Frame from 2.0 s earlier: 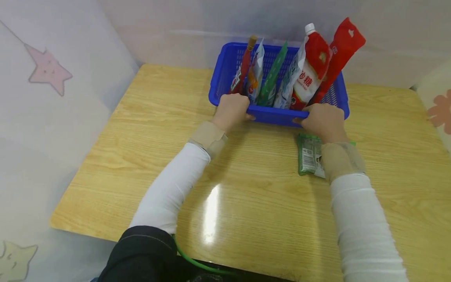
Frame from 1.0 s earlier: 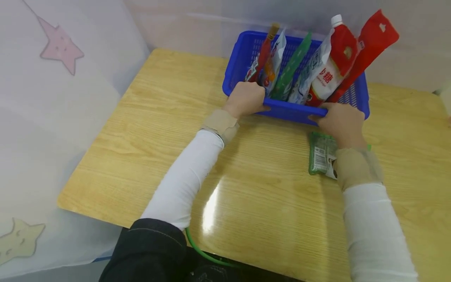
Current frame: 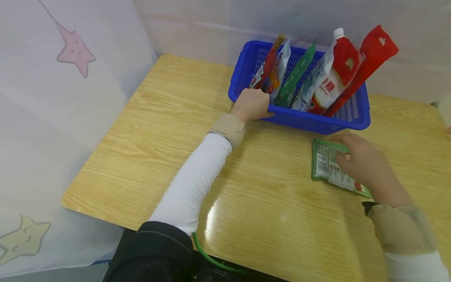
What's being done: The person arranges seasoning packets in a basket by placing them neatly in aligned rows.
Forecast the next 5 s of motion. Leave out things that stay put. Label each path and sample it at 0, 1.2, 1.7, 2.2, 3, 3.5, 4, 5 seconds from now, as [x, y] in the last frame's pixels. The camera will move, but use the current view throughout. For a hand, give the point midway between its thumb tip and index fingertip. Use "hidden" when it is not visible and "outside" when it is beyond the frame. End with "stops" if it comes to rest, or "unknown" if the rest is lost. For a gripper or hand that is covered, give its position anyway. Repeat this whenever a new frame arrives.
green and brown Knorr soup packet: hidden [341, 163] [341, 162] [335, 156] [327, 156] [324, 156] [315, 153] hidden

